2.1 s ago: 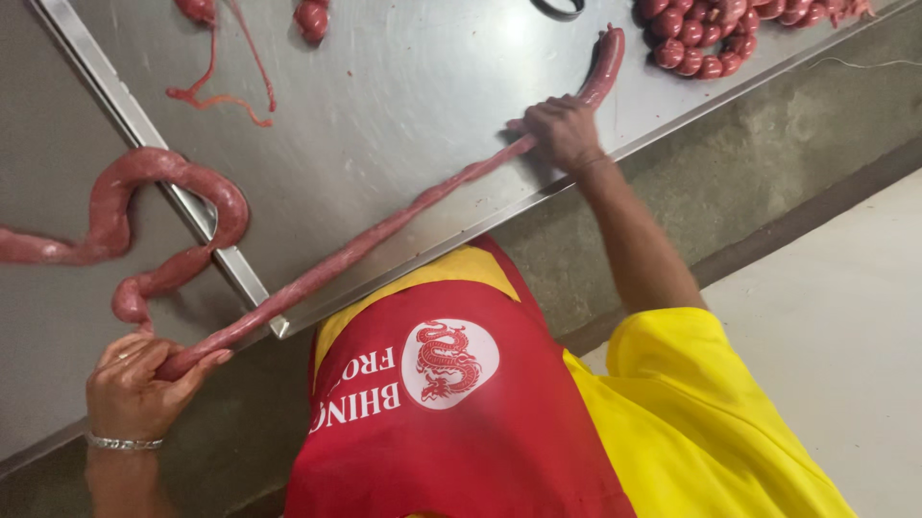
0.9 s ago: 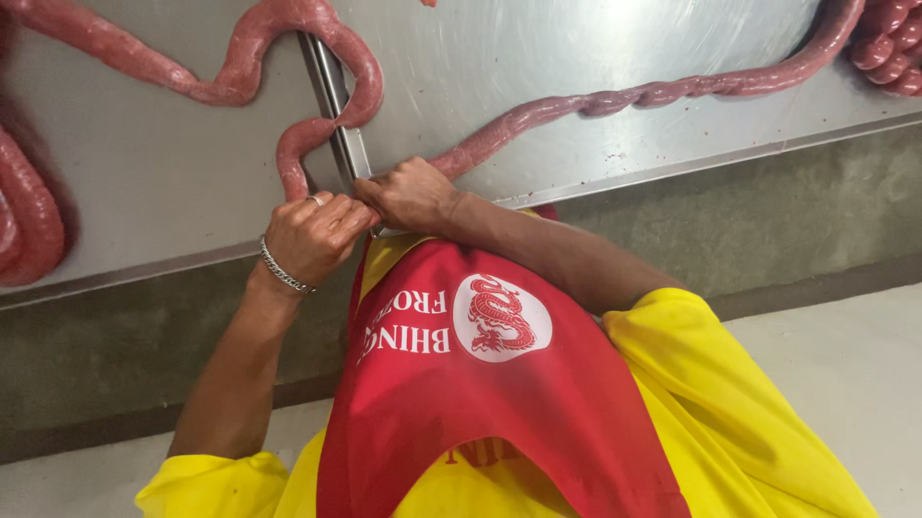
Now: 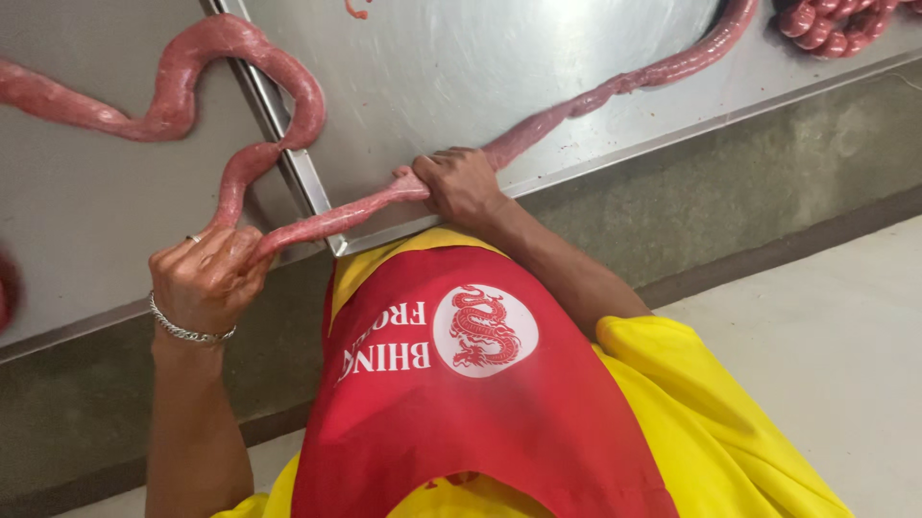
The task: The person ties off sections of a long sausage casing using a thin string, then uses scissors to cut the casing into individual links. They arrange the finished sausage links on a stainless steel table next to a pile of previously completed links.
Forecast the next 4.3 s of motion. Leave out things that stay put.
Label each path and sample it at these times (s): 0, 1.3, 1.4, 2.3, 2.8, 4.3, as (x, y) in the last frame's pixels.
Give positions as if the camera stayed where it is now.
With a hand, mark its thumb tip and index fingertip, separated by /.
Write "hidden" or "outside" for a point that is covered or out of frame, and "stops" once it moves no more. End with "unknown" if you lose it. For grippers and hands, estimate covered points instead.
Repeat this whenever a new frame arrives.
long pink stuffed sausage casing: (310, 229) (265, 215) (272, 193) (249, 186) (172, 181) (240, 188)
thin white string: outside outside outside outside (554, 66) (612, 190)
left hand: (277, 241)/(253, 239) (105, 287)/(85, 286) (80, 292)/(57, 291) (348, 200)/(324, 200) (301, 187)/(251, 138) (449, 97)/(453, 125)
right hand: (405, 181)/(428, 178) (445, 162)/(458, 147) (453, 158)/(468, 146) (477, 129)/(496, 95) (597, 62)/(593, 75) (573, 228)/(567, 226)

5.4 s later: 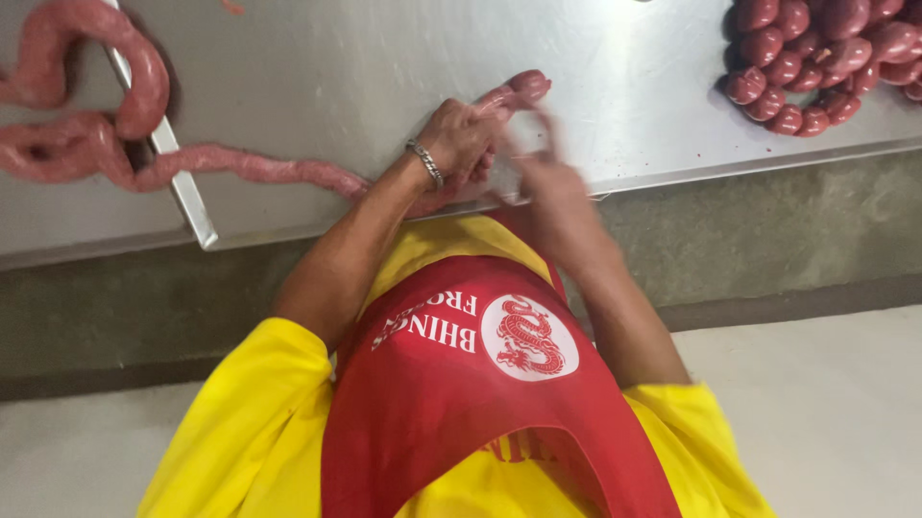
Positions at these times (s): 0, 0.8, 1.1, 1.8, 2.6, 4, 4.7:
long pink stuffed sausage casing: (310, 173) (313, 205) (315, 191) (311, 195) (313, 191) (291, 197) (319, 207)
thin white string: hidden (666, 243) (774, 190) (706, 241) (582, 160) (676, 273) (742, 197)
left hand: (503, 115)/(494, 148) (483, 115)/(506, 147) (501, 151)/(491, 144) (496, 132)/(499, 155) (462, 160)/(457, 151) (450, 121)/(459, 143) (479, 122)/(476, 156)
right hand: (515, 192)/(502, 127) (606, 287)/(605, 293) (678, 155)/(677, 119) (688, 294)/(674, 293) (635, 180)/(649, 125) (581, 296)/(579, 305) (745, 201)/(769, 196)

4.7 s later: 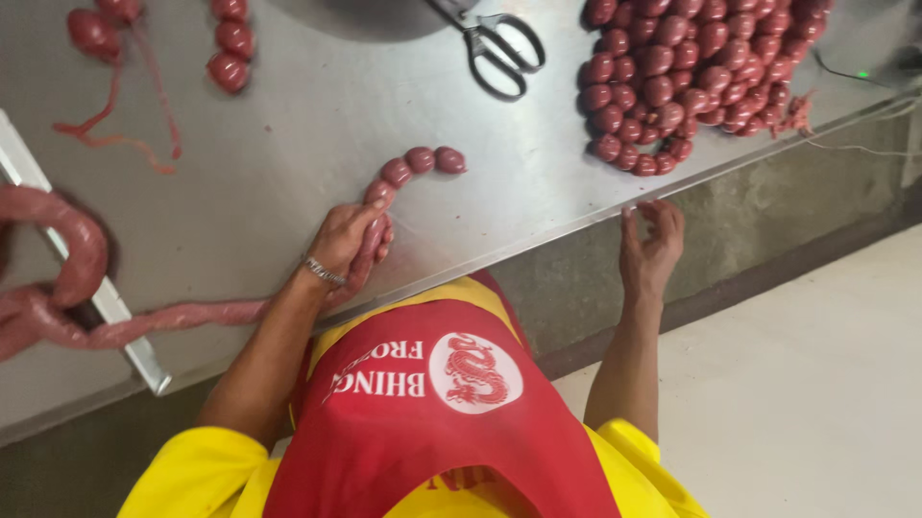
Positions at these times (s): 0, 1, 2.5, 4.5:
long pink stuffed sausage casing: (242, 311) (295, 293) (246, 302) (286, 295)
thin white string: (619, 213) (446, 249) stops
left hand: (379, 201)/(385, 229) (401, 203)/(406, 225) (356, 190)/(375, 217) (384, 265)/(349, 246)
right hand: (626, 215)/(643, 206) outside (390, 186)/(373, 177) outside

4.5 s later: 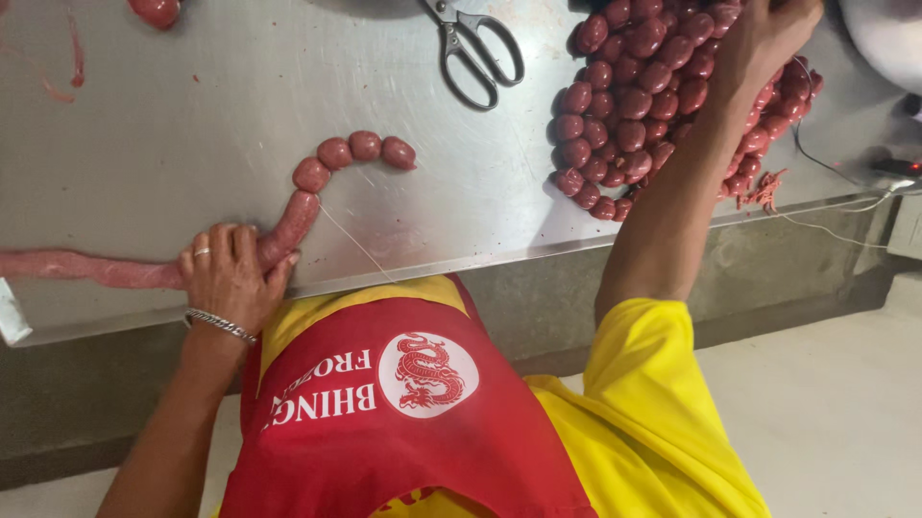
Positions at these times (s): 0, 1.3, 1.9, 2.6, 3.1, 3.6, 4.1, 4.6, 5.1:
long pink stuffed sausage casing: (158, 275) (107, 282) (116, 289) (89, 278) (66, 277) (73, 264) (77, 268) (90, 272) (103, 283)
thin white string: (367, 255) (507, 258) (478, 199) (507, 322) (485, 247) (458, 252) (472, 306) (501, 324) (498, 315)
left hand: (289, 260)/(251, 233) (248, 197)/(271, 216) (256, 192)/(277, 212) (267, 197)/(277, 216) (244, 244)/(257, 222) (232, 198)/(242, 232) (245, 208)/(252, 229) (261, 214)/(264, 232) (266, 222)/(281, 234)
right hand: outside (532, 259)/(521, 260) (322, 137)/(277, 92) (470, 352)/(465, 345) (545, 256)/(536, 262) (272, 277)/(237, 239) (413, 352)/(416, 351) (507, 321)/(497, 314) (287, 262)/(224, 220)

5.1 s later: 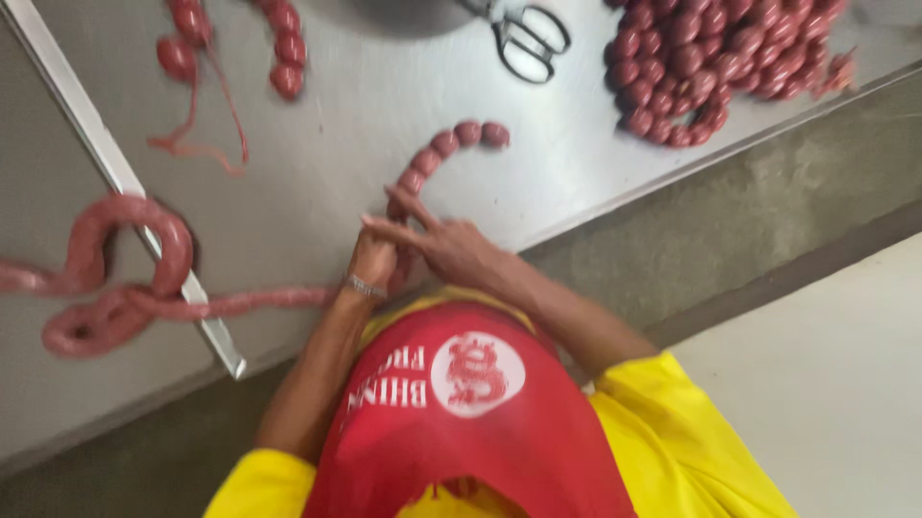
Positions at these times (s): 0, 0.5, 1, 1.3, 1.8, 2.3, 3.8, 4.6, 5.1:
long pink stuffed sausage casing: (295, 296) (304, 292) (299, 291) (311, 282) (317, 285) (289, 277) (295, 273) (257, 268) (287, 288)
thin white string: (616, 266) (612, 257) (666, 236) (648, 236) (598, 236) (630, 297) (622, 221) hidden hidden
left hand: (398, 223)/(411, 231) (420, 219)/(422, 224) (420, 218)/(437, 235) (434, 226)/(439, 240) (426, 198)/(436, 215) (403, 196)/(413, 214) (396, 172)/(408, 193) (353, 261)/(328, 240) (388, 241)/(365, 230)
right hand: (427, 248)/(379, 219) (570, 304)/(571, 308) (658, 254)/(647, 254) (485, 145)/(482, 134) (477, 282)/(450, 237) (587, 329)/(587, 327) (600, 263)/(589, 244) (494, 159)/(517, 117) (465, 159)/(470, 117)

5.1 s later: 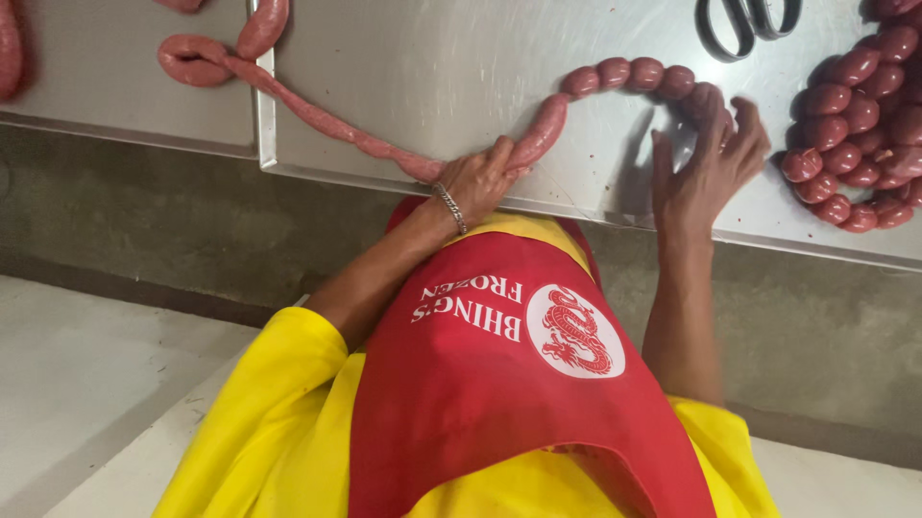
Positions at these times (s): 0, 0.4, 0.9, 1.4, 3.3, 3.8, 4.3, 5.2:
long pink stuffed sausage casing: (403, 160) (371, 141) (376, 158) (382, 151) (359, 138) (357, 144) (366, 134) (381, 146)
thin white string: hidden hidden hidden hidden (740, 255) (684, 323) (728, 325) (779, 295)
left hand: (523, 173)/(507, 150) (440, 183)/(426, 153) (443, 189)/(450, 164) (585, 147)/(581, 159) (558, 120)/(547, 148) (551, 123)/(548, 141) (547, 98)/(568, 121) (546, 113)/(538, 143)
right hand: (664, 141)/(713, 103) (564, 209)/(572, 205) (626, 227)/(636, 215) (610, 168)/(636, 146) (676, 300)/(670, 291) (602, 320)/(594, 325) (660, 336)/(653, 339) (781, 326)/(774, 306)

